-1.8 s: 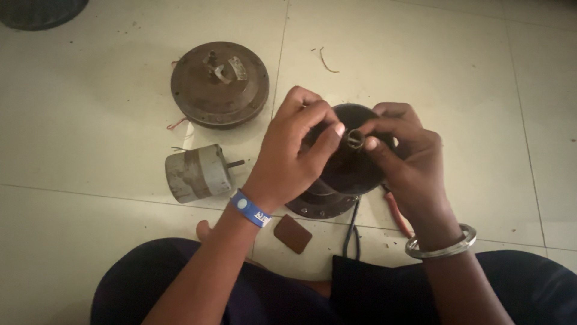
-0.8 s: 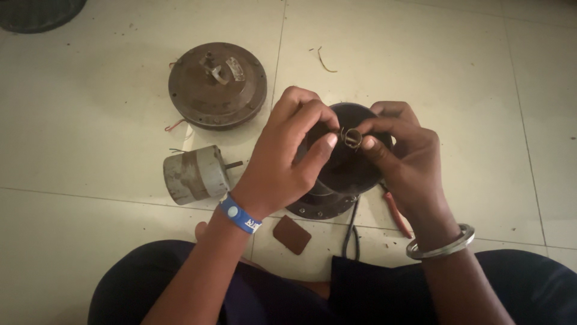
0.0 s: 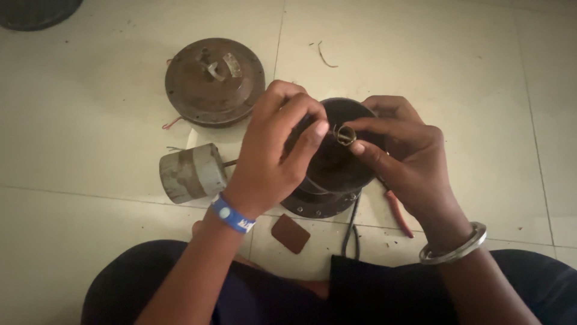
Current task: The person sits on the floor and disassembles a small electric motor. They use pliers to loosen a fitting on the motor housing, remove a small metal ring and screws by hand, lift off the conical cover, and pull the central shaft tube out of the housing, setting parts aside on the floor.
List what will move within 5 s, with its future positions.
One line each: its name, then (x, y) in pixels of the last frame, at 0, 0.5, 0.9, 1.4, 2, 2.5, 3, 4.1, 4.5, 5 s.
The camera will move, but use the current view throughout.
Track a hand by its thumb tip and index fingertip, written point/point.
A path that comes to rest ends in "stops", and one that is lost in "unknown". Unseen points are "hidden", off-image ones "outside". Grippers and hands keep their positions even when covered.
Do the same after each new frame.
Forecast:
left hand: (324, 126)/(318, 123) (324, 132)/(318, 129) (324, 138)/(320, 123) (327, 144)/(321, 124) (324, 126)/(321, 128) (266, 129)/(257, 128) (266, 169)/(265, 167) (345, 149)/(347, 114) (340, 144)/(344, 116) (329, 131)/(342, 116)
right hand: (353, 149)/(349, 128) (350, 145)/(345, 126) (351, 144)/(348, 126) (352, 144)/(347, 127) (351, 146)/(347, 127) (353, 144)/(350, 126) (348, 144)/(343, 128) (359, 142)/(357, 119) stops

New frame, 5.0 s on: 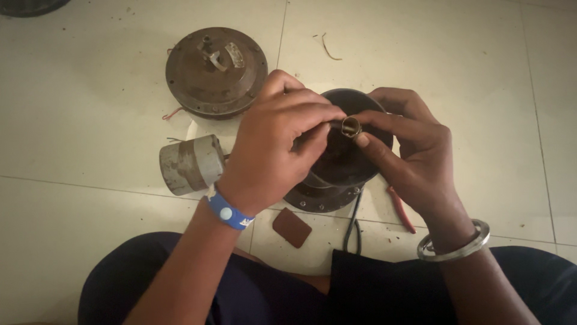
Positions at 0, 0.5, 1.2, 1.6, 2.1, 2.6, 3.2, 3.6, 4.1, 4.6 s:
metal bolt: (347, 128) (347, 128) (347, 128) (347, 128) (347, 128) (350, 129) (352, 129) (356, 130) (362, 133) (369, 131)
curved metal clamp plate: (332, 125) (268, 109) (254, 190) (250, 189) hidden hidden hidden hidden hidden hidden
left hand: (329, 127)/(343, 112) (261, 87)/(266, 77) (258, 167)/(260, 161) (243, 115)/(244, 116) (349, 139)/(357, 110) (349, 137)/(358, 106) (343, 139)/(361, 109) (336, 127)/(357, 107) (374, 155)/(367, 108) (373, 141)/(380, 109)
right hand: (357, 140)/(356, 118) (358, 137)/(355, 118) (353, 140)/(350, 122) (353, 139)/(352, 121) (360, 146)/(358, 112) (361, 146)/(359, 117) (360, 148)/(360, 118) (358, 148)/(357, 118) (360, 146)/(360, 116) (376, 141)/(385, 122)

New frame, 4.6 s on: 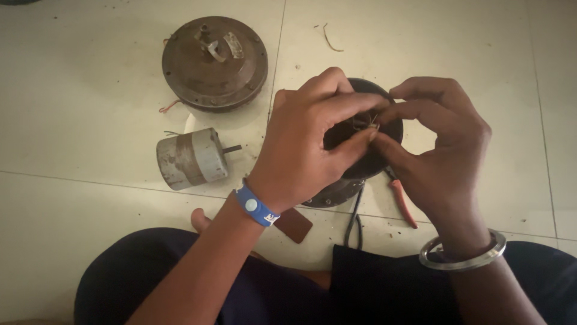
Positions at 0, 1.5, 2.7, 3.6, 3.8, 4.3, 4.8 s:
curved metal clamp plate: hidden hidden hidden (372, 122) (438, 93) (398, 137) hidden
left hand: (373, 136)/(381, 103) (372, 130)/(364, 105) (372, 136)/(366, 113) (373, 143)/(367, 110) (365, 140)/(364, 105) (346, 140)/(356, 107) (338, 138)/(356, 100)
right hand: (376, 135)/(385, 116) (347, 224)/(350, 220) (423, 108)/(419, 102) (373, 128)/(379, 95) (451, 90)/(462, 64) (396, 144)/(396, 131) (386, 134)/(393, 109)

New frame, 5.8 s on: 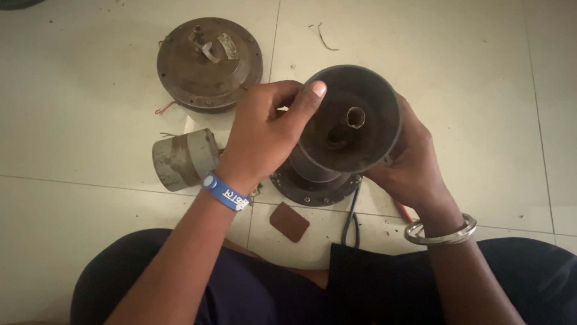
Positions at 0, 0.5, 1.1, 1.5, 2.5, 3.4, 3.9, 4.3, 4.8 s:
dark conical canopy cup: (350, 119) (356, 116) (372, 103) (378, 95) (395, 81) (402, 89) (414, 84) (416, 102) (451, 82)
left hand: (321, 88)/(313, 117) (326, 82)/(315, 124) (284, 56)/(324, 96) (310, 81)/(339, 75) (382, 139)/(354, 97) (391, 153)/(360, 110) (396, 141)/(369, 111) (403, 149)/(376, 106) (403, 133)/(390, 125)
right hand: (341, 160)/(367, 90) (335, 158)/(404, 67) (334, 165)/(427, 57) (342, 160)/(436, 51) (355, 166)/(465, 57) (351, 163)/(473, 64) (361, 163)/(481, 63) (369, 145)/(489, 69) (379, 144)/(522, 72)

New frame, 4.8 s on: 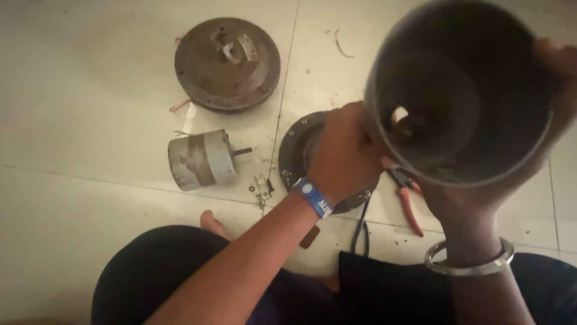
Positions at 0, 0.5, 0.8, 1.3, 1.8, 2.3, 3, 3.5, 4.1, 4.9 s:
dark conical canopy cup: (463, 95) (478, 100) (489, 121) (463, 206) (422, 175) (514, 116) (429, 127) (421, 130) (436, 123) (426, 133)
left hand: (405, 142)/(393, 133) (403, 139)/(408, 120) (380, 139)/(388, 87) (400, 151)/(422, 152) (371, 133)/(411, 141) (371, 145)/(405, 151) (247, 156)/(254, 151) (244, 156)/(249, 152) (267, 132)/(262, 133) (288, 135)/(285, 129)
right hand: (382, 151)/(529, 89) (395, 162)/(546, 99) (419, 173)/(565, 89) (457, 241)/(497, 185) (450, 215)/(415, 139) (538, 155)/(535, 125) (455, 140)/(445, 119) (441, 143)/(436, 121) (454, 132)/(457, 123) (428, 124)/(452, 100)

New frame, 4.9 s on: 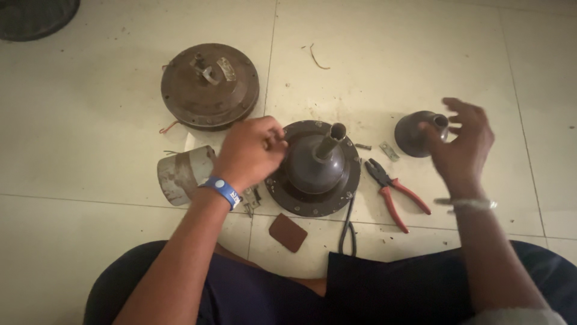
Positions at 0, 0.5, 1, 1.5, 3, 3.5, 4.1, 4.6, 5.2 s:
dark conical canopy cup: (420, 133) (421, 134) (413, 129) (353, 112) (350, 107) stops
dark conical canopy cup: (317, 163) (324, 169) (321, 167) (329, 165) (328, 156) (329, 153) (333, 150) stops
left hand: (284, 145)/(281, 139) (320, 203)/(322, 131) (317, 196)/(317, 134) (326, 194)/(329, 133) (329, 189)/(323, 115) (331, 190)/(325, 111) (336, 188)/(327, 107) (333, 125)/(319, 125) (339, 126)/(321, 119)
right hand: (422, 124)/(443, 98) (358, 168)/(366, 127) (400, 136)/(431, 106) (341, 126)/(363, 80) (331, 189)/(346, 120) (334, 188)/(348, 115) (327, 189)/(347, 107) (306, 190)/(342, 111) (311, 187)/(340, 109)

